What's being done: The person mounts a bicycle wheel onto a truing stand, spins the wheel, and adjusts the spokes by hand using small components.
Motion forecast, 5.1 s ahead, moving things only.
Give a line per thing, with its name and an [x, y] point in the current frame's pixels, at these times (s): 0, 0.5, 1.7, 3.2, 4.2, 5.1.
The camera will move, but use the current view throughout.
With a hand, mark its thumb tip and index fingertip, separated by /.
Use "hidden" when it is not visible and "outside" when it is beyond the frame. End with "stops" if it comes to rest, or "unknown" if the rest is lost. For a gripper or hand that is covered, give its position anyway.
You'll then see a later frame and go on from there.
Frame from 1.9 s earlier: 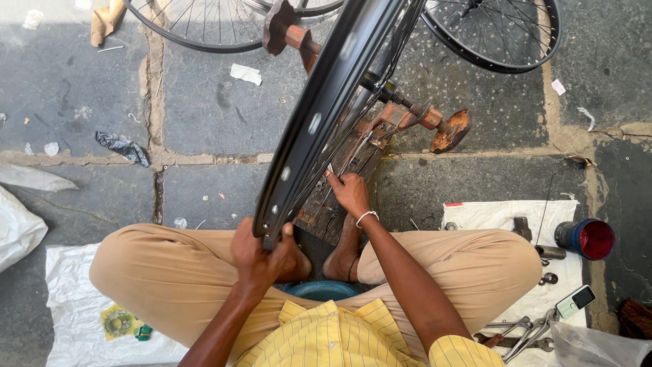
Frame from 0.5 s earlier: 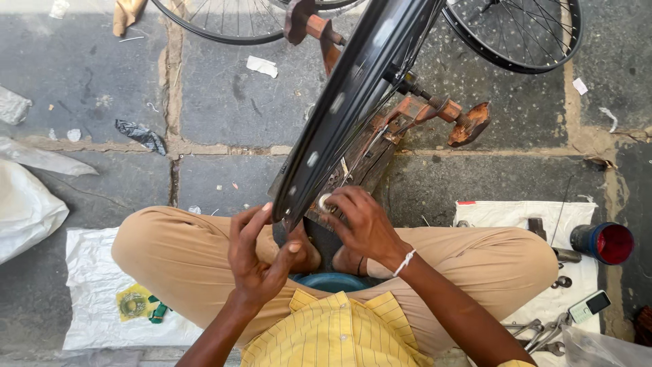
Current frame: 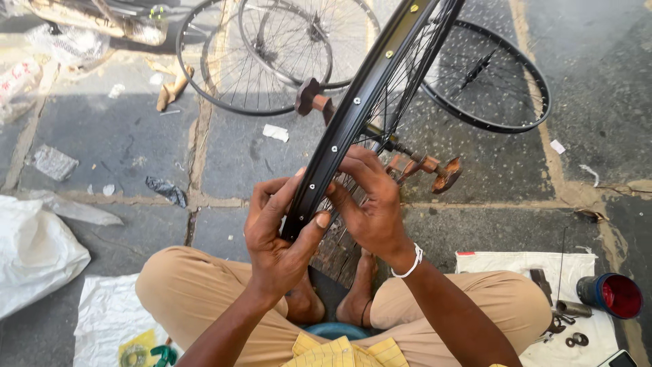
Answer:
black spoked bicycle wheel: [369, 107] [371, 110] [376, 123] [377, 121] [350, 105] [355, 90]
small metal spoke wrench: hidden hidden [370, 235] [311, 250] hidden hidden
left hand: [323, 216]/[301, 172] [327, 219]/[308, 178] [304, 173]/[302, 176] [327, 190]/[312, 201] [296, 237]/[276, 214] [308, 198]/[290, 165]
right hand: [322, 185]/[325, 162] [323, 206]/[311, 169] [368, 241]/[370, 240] [305, 246]/[309, 237] [305, 216]/[296, 192] [307, 177]/[314, 156]

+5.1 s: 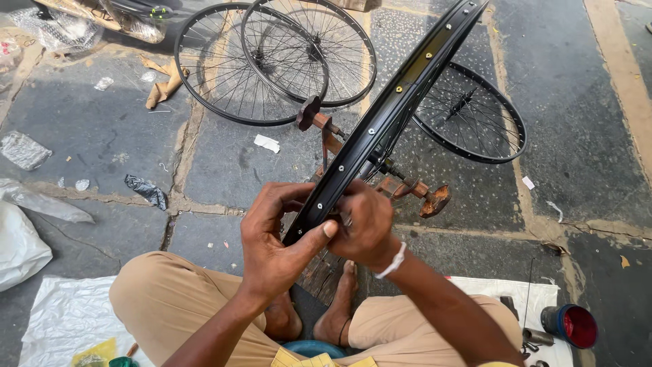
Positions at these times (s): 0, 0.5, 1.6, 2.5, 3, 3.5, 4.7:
black spoked bicycle wheel: [385, 124] [393, 128] [369, 149] [385, 157] [382, 156] [386, 156] [362, 125]
small metal spoke wrench: hidden hidden [358, 243] [323, 263] [297, 279] hidden hidden
left hand: [331, 226]/[314, 190] [345, 222]/[325, 202] [305, 213]/[295, 214] [313, 216]/[292, 228] [313, 215]/[293, 226] [314, 217]/[292, 228] [311, 231]/[299, 186]
right hand: [321, 202]/[332, 182] [347, 218]/[336, 181] [360, 243]/[359, 246] [315, 265]/[311, 256] [283, 269]/[287, 261] [295, 269]/[299, 260] [311, 203]/[316, 181]

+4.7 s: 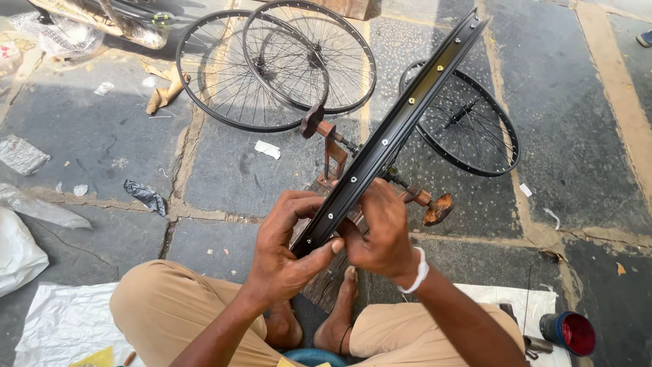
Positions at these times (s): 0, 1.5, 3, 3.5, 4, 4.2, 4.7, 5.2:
black spoked bicycle wheel: [392, 135] [412, 130] [345, 167] [343, 172] [344, 170] [340, 168] [366, 160] [400, 136]
small metal spoke wrench: hidden hidden [335, 230] [334, 231] [333, 233] [332, 232] [313, 257] hidden
left hand: [337, 243]/[326, 196] [361, 224]/[345, 172] [280, 268]/[282, 262] [306, 274]/[299, 270] [309, 269]/[301, 258] [303, 271]/[298, 259] [312, 268]/[295, 232] [336, 240]/[316, 197]
right hand: [335, 214]/[342, 192] [364, 202]/[357, 168] [332, 232]/[347, 252] [330, 232]/[344, 253] [330, 233]/[341, 255] [329, 237]/[341, 255] [316, 248]/[319, 232] [322, 231]/[343, 197]

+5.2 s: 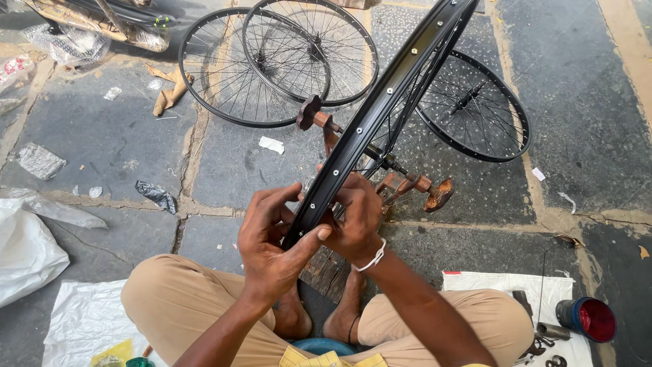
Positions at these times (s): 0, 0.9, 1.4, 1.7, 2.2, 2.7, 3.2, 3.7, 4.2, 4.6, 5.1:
black spoked bicycle wheel: [382, 117] [396, 116] [392, 114] [401, 115] [392, 110] [361, 155] [350, 161] [349, 163] [356, 158] stops
small metal spoke wrench: hidden hidden hidden hidden hidden [360, 233] [342, 221] [343, 221] [342, 220] [344, 220] [347, 225]
left hand: [325, 230]/[302, 188] [339, 220]/[310, 180] [342, 223]/[322, 183] [345, 225]/[324, 182] [353, 207]/[336, 157] [259, 233]/[269, 234] [304, 262]/[301, 259] [315, 258]/[309, 253] [314, 252]/[297, 233] [316, 249]/[307, 236] [308, 264]/[300, 252]
right hand: [309, 221]/[328, 185] [329, 194]/[342, 175] [335, 213]/[324, 173] [327, 202]/[337, 170] [335, 204]/[346, 180] [361, 226]/[363, 235] [339, 222]/[356, 240] [338, 223]/[355, 242] [340, 223]/[356, 242] [340, 223]/[357, 243] [344, 228]/[357, 230]

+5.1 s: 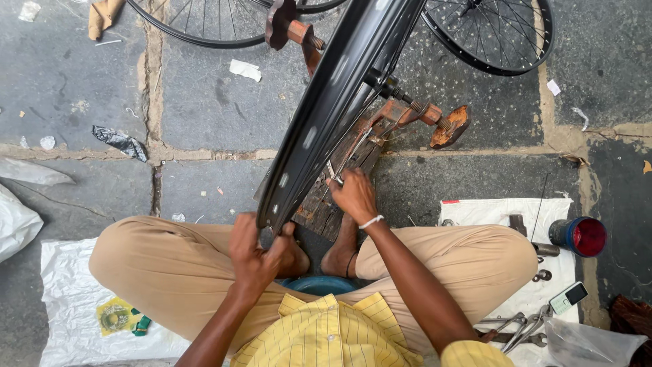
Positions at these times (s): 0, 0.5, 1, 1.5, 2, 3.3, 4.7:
black spoked bicycle wheel: [336, 100] [355, 78] [383, 42] [374, 35] [379, 37] [390, 39] [335, 102]
left hand: [286, 225]/[276, 212] [295, 217]/[256, 169] [315, 198]/[289, 160] [313, 196]/[287, 130] [315, 187]/[279, 128] [348, 160]/[301, 64] [304, 209]/[299, 201]
right hand: [330, 176]/[345, 178] [304, 210]/[293, 166] [310, 173]/[289, 139] [290, 186]/[301, 146] [290, 166]/[321, 144] [348, 141]/[358, 107] [329, 167]/[345, 188]

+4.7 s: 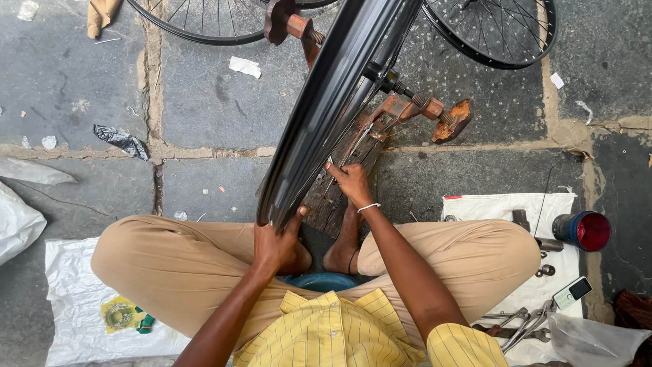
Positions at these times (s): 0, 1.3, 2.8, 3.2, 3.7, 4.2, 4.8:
black spoked bicycle wheel: [331, 100] [331, 97] [401, 57] [353, 100] [327, 126] [319, 133] [322, 129]
small metal spoke wrench: [331, 163] [330, 166] hidden [394, 110] [332, 165] stops
left hand: [302, 211]/[296, 203] [288, 225]/[274, 213] [329, 214]/[304, 144] [300, 202]/[282, 145] [228, 191]/[243, 192] [287, 212]/[285, 209] [304, 219]/[295, 212]
right hand: [327, 165]/[344, 186] [326, 168]/[345, 188] [303, 220]/[327, 172] [387, 137]/[386, 127] [329, 169]/[350, 185] stops

